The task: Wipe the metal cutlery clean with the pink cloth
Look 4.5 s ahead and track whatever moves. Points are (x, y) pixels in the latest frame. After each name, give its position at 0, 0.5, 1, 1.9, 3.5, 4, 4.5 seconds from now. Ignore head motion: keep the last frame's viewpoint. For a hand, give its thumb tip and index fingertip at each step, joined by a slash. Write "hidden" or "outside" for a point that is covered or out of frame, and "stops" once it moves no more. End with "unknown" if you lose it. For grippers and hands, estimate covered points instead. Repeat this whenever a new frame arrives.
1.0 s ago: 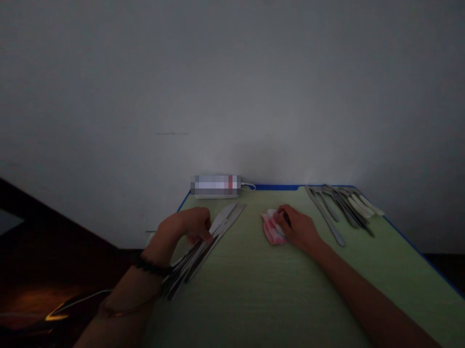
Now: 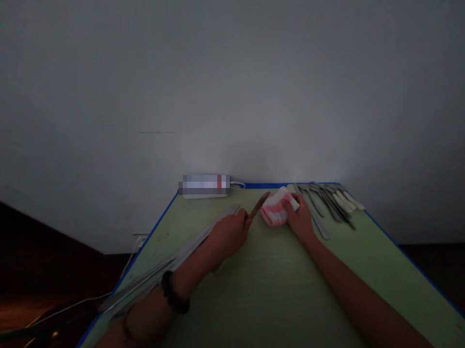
pink and white striped cloth: (278, 208) (278, 208) (280, 199) hidden hidden (296, 197) (266, 204)
metal table knife: (249, 217) (245, 232) (256, 226) (261, 209) (271, 217) (273, 217) (271, 209)
left hand: (252, 221)/(248, 223) (235, 246)/(237, 245) (259, 224)/(263, 227) (258, 222)/(264, 217) (267, 228)/(267, 230) (268, 230)/(268, 229) (266, 226)/(266, 234)

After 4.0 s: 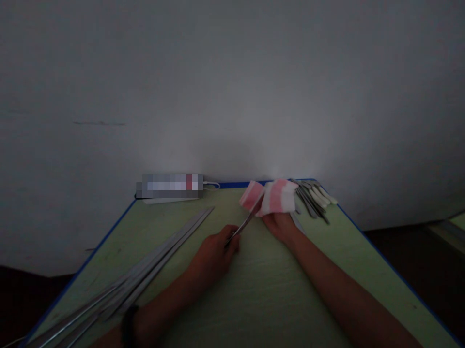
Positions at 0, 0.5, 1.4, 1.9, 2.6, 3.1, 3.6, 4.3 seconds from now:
pink and white striped cloth: (272, 197) (239, 207) (247, 203) (268, 190) (236, 210) (246, 206) (274, 184) (253, 196)
metal table knife: (246, 221) (245, 212) (243, 219) (238, 195) (244, 209) (247, 221) (259, 212) (251, 216)
left hand: (240, 237)/(242, 235) (238, 233)/(239, 241) (239, 235)/(243, 241) (224, 223)/(230, 216) (239, 238)/(239, 246) (242, 247)/(240, 255) (241, 244)/(243, 258) (243, 244)/(242, 255)
right hand: (267, 195)/(268, 195) (242, 210)/(237, 210) (255, 206)/(253, 201) (272, 198)/(274, 191) (251, 205)/(245, 202) (255, 198)/(250, 202) (283, 177)/(275, 183) (266, 188)/(257, 194)

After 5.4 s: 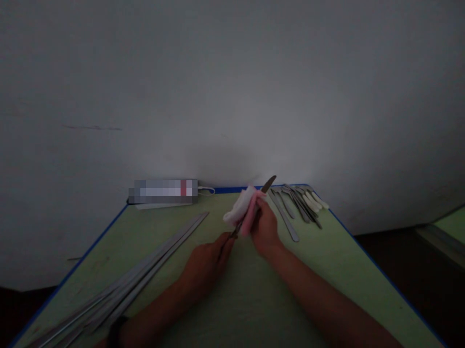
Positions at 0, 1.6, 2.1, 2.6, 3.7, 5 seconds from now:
pink and white striped cloth: (244, 209) (245, 227) (273, 192) (233, 223) (224, 227) (243, 212)
metal table knife: (247, 215) (253, 211) (257, 220) (245, 213) (237, 219) (249, 216)
left hand: (233, 243)/(235, 240) (238, 253)/(239, 254) (237, 251)/(230, 272) (234, 248)/(231, 268) (233, 245)/(232, 265) (234, 246)/(224, 275)
right hand: (259, 198)/(251, 198) (257, 207)/(242, 216) (289, 180)/(277, 177) (248, 209)/(236, 210) (239, 215)/(228, 221) (262, 199)/(244, 201)

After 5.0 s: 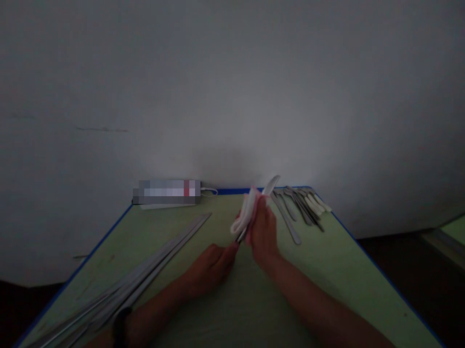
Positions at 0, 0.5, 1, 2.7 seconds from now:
pink and white striped cloth: (246, 213) (257, 204) hidden (267, 210)
metal table knife: (253, 217) (254, 226) (250, 224) (254, 242)
left hand: (237, 247)/(227, 275) (244, 259)/(230, 279) (244, 259)/(231, 277) (240, 274)/(236, 279)
right hand: (266, 200)/(248, 202) (273, 193)/(259, 197) unknown

